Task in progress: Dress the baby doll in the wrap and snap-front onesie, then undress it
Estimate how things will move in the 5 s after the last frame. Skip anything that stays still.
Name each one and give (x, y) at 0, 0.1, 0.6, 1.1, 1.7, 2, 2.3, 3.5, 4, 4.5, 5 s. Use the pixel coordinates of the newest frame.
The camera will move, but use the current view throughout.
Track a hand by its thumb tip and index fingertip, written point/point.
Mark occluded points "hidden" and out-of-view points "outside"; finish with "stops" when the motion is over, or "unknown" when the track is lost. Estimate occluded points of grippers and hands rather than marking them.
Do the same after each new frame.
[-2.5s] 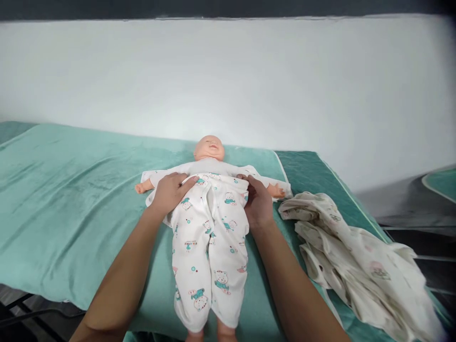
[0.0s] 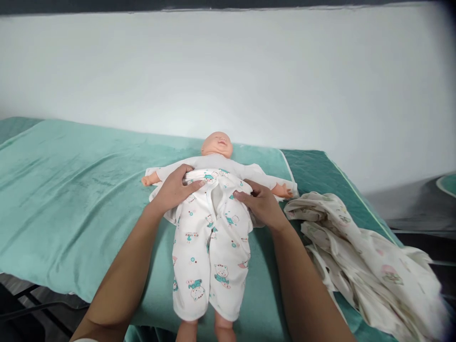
baby doll: (215, 171) (215, 170) (216, 169) (214, 182) stops
white baby pants with teal print: (212, 237) (211, 236) (210, 234) (212, 245) (204, 251) (205, 252) (206, 252) (201, 273) (198, 278) (203, 287) (199, 305)
left hand: (204, 180)/(195, 175) (204, 182)/(197, 171) (205, 182)/(195, 182) (202, 180)/(188, 194) (196, 176)/(183, 191) (196, 176)/(183, 191) (196, 175)/(183, 190) (186, 226)/(181, 236) (180, 242)/(171, 262) (193, 307)/(186, 272) outside/(190, 296)
right hand: (234, 193)/(235, 193) (234, 189)/(237, 194) (236, 182)/(246, 194) (235, 182)/(250, 199) (240, 203)/(248, 221) (231, 208)/(255, 221) (232, 228)/(243, 233) (227, 253)/(243, 274) (215, 264)/(218, 256) (218, 291)/(221, 292) outside/(212, 316)

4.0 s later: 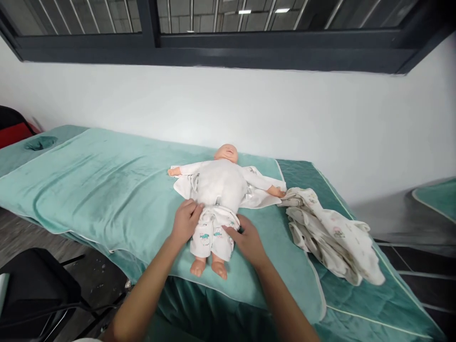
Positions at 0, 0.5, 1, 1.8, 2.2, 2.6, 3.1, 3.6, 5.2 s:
baby doll: (221, 183) (221, 183) (221, 183) (223, 169) (227, 181) (227, 181) (227, 181) (227, 181) (225, 168)
white baby pants with teal print: (214, 232) (218, 237) (215, 241) (218, 216) (211, 241) (235, 224) (228, 263) (205, 197) (181, 194)
left hand: (203, 206)/(196, 219) (210, 251)/(206, 227) (206, 283)/(210, 234) (211, 236)/(208, 204) (194, 264)/(199, 238) (162, 226)/(169, 192) (200, 285)/(193, 249) (208, 205)/(199, 178) (217, 177)/(210, 170)
right hand: (225, 225)/(227, 223) (228, 239)/(229, 243) (215, 270)/(223, 253) (219, 233)/(226, 225) (222, 254)/(229, 252) unknown

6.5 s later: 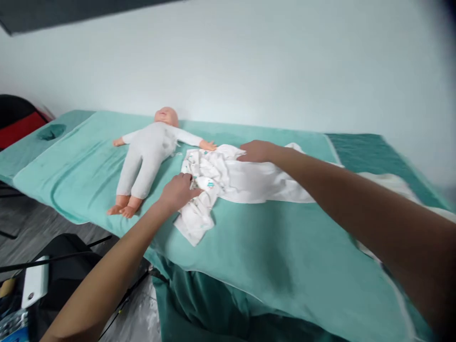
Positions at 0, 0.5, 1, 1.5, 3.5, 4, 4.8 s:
white baby pants with teal print: (199, 201) (291, 197) (278, 221) (138, 271) hidden hidden (67, 269)
white baby top with teal print: (256, 179) (399, 225) (333, 284) (95, 336) hidden hidden hidden
cream floral wrap top: (385, 195) (385, 195) (385, 195) hidden (339, 199) hidden hidden
cream floral baby pants: outside outside outside hidden outside (352, 167) (435, 228)
left hand: (200, 189)/(194, 184) (296, 185)/(299, 165) (276, 215)/(279, 190) (91, 278)/(92, 256) unknown
right hand: (239, 157)/(241, 152) (349, 190)/(315, 185) unknown

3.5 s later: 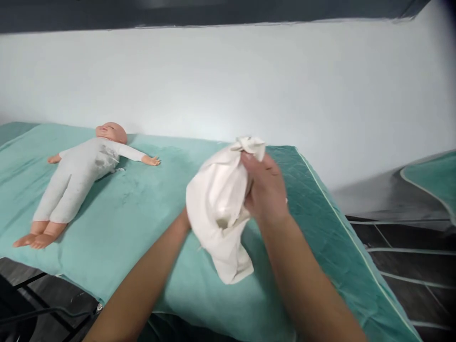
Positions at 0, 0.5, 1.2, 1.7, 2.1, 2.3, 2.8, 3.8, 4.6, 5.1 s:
cream floral wrap top: (217, 214) hidden hidden (222, 234) (250, 233) (241, 240) (228, 221) hidden (178, 258) (180, 212)
cream floral baby pants: (251, 152) (254, 180) (302, 224) stops
right hand: (238, 162)/(227, 162) (232, 180)/(241, 165) (279, 180)/(286, 179) (220, 190)/(224, 197) (231, 183)/(229, 187) (216, 195)/(212, 197) (234, 189)/(235, 187) (244, 170)/(219, 154) (264, 190)/(248, 181) (193, 193)/(204, 182)

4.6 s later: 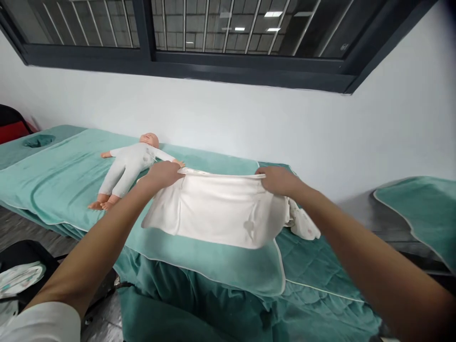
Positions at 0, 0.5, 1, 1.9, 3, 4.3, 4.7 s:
baby doll: (133, 160) (133, 160) (133, 160) (133, 160) (133, 160) (212, 177) (212, 176)
cream floral wrap top: (217, 207) (206, 196) (208, 184) stops
left hand: (183, 172)/(178, 171) (197, 186)/(194, 179) (200, 171)/(196, 164) (195, 183)/(193, 175) (111, 179)/(110, 173) (207, 182)/(208, 181) (197, 171)/(199, 182)
right hand: (266, 181)/(256, 177) (212, 187)/(221, 180) (217, 174)/(223, 168) (214, 183)/(219, 176) (165, 177)/(169, 167) (219, 155)/(227, 153) (212, 156)/(217, 148)

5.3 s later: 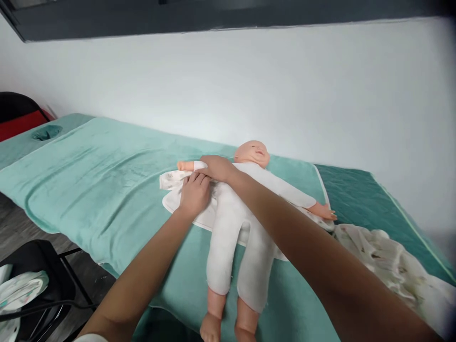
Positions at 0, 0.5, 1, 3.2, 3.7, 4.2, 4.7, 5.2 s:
baby doll: (244, 197) (248, 199) (247, 199) (247, 203) (236, 194) (229, 190) (231, 191) (225, 189)
cream floral wrap top: (208, 209) (207, 206) (205, 206) (249, 214) (263, 216) (265, 218) (262, 215) (283, 214)
left hand: (208, 186)/(212, 181) (194, 174)/(194, 172) (188, 168)/(184, 169) (270, 178)/(272, 175) (297, 194)/(293, 188) (296, 188)/(302, 180) (291, 185)/(298, 180) (282, 189)/(281, 188)
right hand: (197, 170)/(202, 167) (195, 178)/(201, 176) (195, 179)/(207, 177) (270, 189)/(268, 179) (314, 199)/(309, 200) (298, 199)/(301, 203) (293, 196)/(292, 185) (367, 184)/(348, 190)

